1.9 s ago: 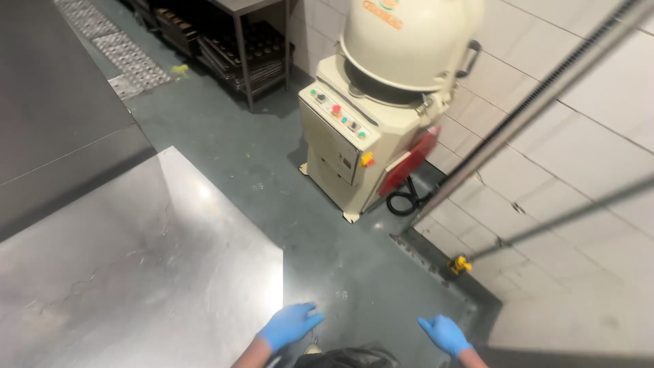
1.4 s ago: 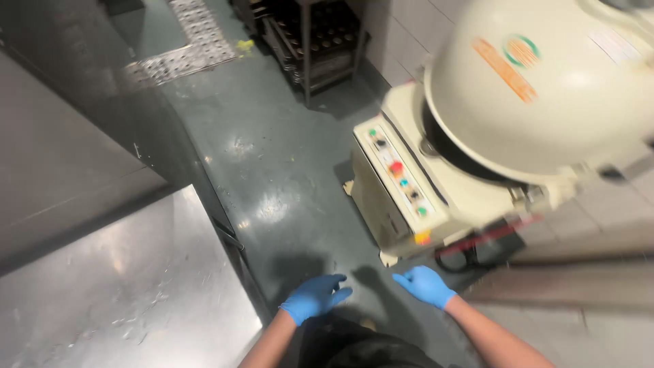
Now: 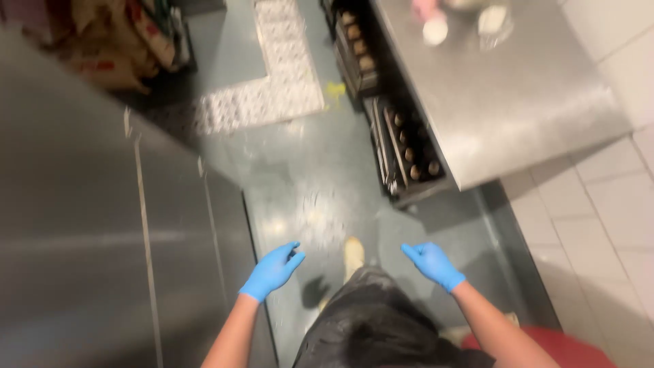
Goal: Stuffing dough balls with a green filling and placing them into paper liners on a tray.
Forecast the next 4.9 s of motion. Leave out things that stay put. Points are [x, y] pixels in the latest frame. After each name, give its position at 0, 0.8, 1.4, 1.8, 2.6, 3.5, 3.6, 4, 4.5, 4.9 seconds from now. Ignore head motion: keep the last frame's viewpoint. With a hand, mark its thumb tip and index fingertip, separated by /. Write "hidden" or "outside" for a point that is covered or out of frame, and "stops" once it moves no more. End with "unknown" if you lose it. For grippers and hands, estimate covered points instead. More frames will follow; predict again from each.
left hand: [301, 251]/[293, 243] outside outside outside outside outside outside outside outside outside
right hand: [402, 244]/[422, 262] outside outside outside outside outside outside outside outside outside

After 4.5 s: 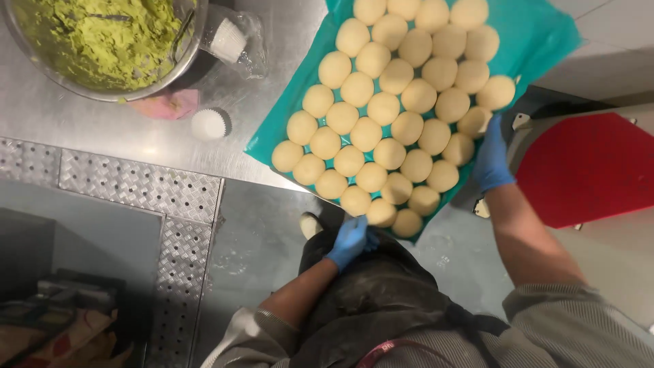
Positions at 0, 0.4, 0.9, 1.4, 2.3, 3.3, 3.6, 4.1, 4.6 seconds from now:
tray of dough balls with teal plastic sheet: [407, 102] [370, 99] [358, 90] [358, 90] [358, 90] [358, 90] [358, 90] [358, 90] [379, 94]
dough ball: [287, 156] [281, 164] [279, 168] [282, 165] [202, 140] [298, 167] [289, 143] [301, 136] [316, 147]
left hand: [367, 212]/[372, 228] [337, 181]/[327, 180] [292, 163]/[282, 156] [281, 177]/[283, 160] [186, 117]/[202, 114] [298, 173]/[312, 157] [278, 133]/[296, 121] [294, 141]/[305, 116] [307, 131]/[305, 124]
right hand: [506, 101]/[491, 103] [465, 69]/[472, 52] [332, 180]/[335, 161] [293, 181]/[296, 158] [350, 39]/[357, 37] [319, 187]/[326, 160] [339, 171]/[347, 161] [373, 182]/[391, 178] [399, 209]/[379, 203]

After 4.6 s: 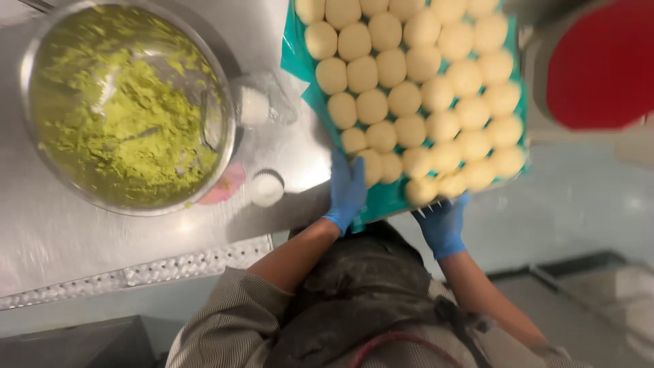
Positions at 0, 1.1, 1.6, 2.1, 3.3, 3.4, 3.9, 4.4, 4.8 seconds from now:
tray of dough balls with teal plastic sheet: [414, 92] [457, 93] [415, 88] [403, 90] [387, 51] stops
dough ball: hidden [396, 211] [429, 180] [433, 163] [445, 156] [418, 148] [282, 110] [148, 169] [158, 213]
steel bowl of green filling: [128, 107] [128, 107] [128, 107] [128, 107] [128, 107] [128, 107] [152, 102] [126, 133] [126, 133]
stack of white paper liners: [266, 188] [266, 188] [266, 188] [266, 188] [258, 171] [259, 182] [253, 181] stops
left hand: [364, 159]/[354, 152] [403, 229]/[399, 216] [422, 199]/[415, 192] [383, 185]/[396, 189] [276, 188]/[264, 176] [250, 181]/[238, 176] [128, 182]/[128, 184] [110, 235]/[100, 182] [128, 242]/[125, 185]
right hand: [476, 192]/[444, 189] outside unknown

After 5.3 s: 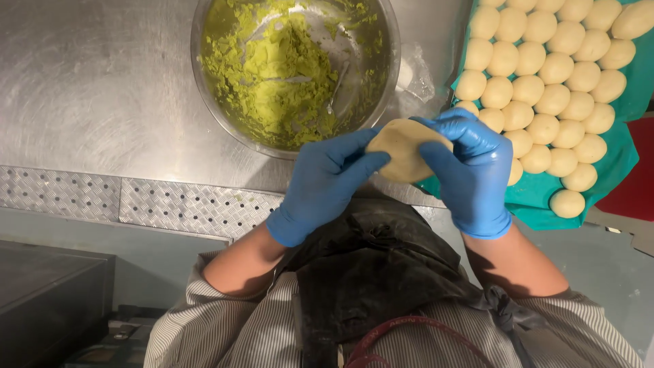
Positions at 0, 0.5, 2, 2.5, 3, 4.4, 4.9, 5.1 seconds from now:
dough ball: [407, 150] [400, 157] [241, 175] [251, 165] [251, 160] stops
metal spoon: [336, 90] [336, 90] [346, 91] [358, 94] [356, 106] [339, 105] [312, 131] [332, 112]
left hand: [379, 162]/[385, 132] [370, 162]/[379, 139] [237, 184]/[238, 167] [230, 171]/[246, 154] [231, 163]/[246, 147] [216, 157]/[238, 146] stops
right hand: [436, 153]/[422, 133] [399, 173]/[397, 126] [350, 66]/[351, 60] [348, 70]/[351, 68] [351, 88]/[353, 87] [330, 103]/[317, 104] [302, 129]/[296, 124] [322, 112]/[313, 108]

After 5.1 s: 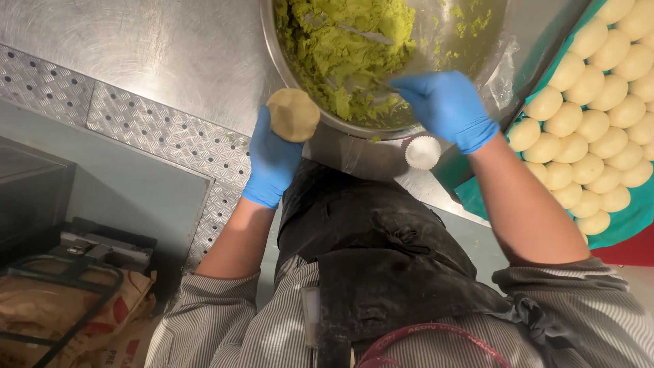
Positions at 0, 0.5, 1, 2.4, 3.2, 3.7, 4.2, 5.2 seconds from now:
dough ball: [292, 114] [294, 112] [318, 112] [285, 120] [335, 107] [478, 167] [589, 246] [614, 272]
metal spoon: [386, 87] [376, 99] [413, 104] [386, 107] [428, 118] hidden hidden hidden
left hand: [257, 102]/[284, 95] [258, 103]/[284, 94] [297, 102]/[318, 84] [251, 99]/[279, 96] [337, 109]/[335, 92] [524, 180]/[531, 176] [611, 258]/[621, 237] outside/[643, 248]
right hand: [402, 94]/[390, 86] [392, 104]/[383, 99] [441, 112]/[431, 105] [402, 110]/[396, 106] [443, 115]/[439, 116] [483, 178]/[513, 169] [603, 258]/[615, 254] [628, 267]/[641, 251]

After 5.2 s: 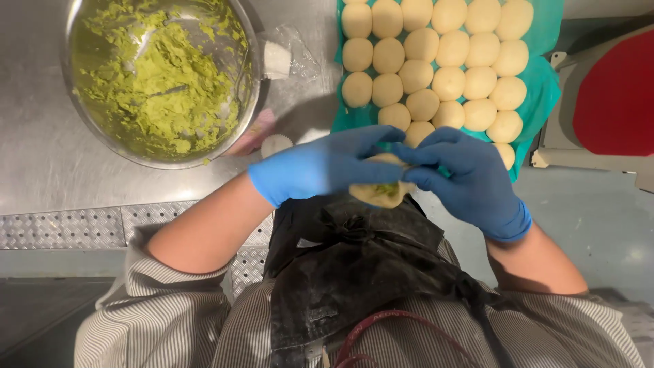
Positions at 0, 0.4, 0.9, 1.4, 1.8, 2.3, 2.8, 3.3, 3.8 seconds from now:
dough ball: [381, 183] [386, 153] [391, 184] [392, 167] [398, 173] [400, 184] [393, 179] [389, 195] [383, 199]
left hand: [392, 166]/[405, 147] [374, 151]/[396, 117] [392, 176]/[404, 140] [396, 159]/[419, 139] [392, 168]/[412, 119] [402, 175]/[426, 165] [401, 171]/[423, 161] [388, 146]/[427, 129] [351, 108]/[452, 138]
right hand: [407, 171]/[403, 151] [413, 161]/[419, 129] [406, 182]/[405, 154] [415, 178]/[420, 165] [418, 174]/[423, 155] [399, 190]/[413, 166] [405, 192]/[408, 185] [395, 202]/[404, 180] [376, 212]/[392, 196]

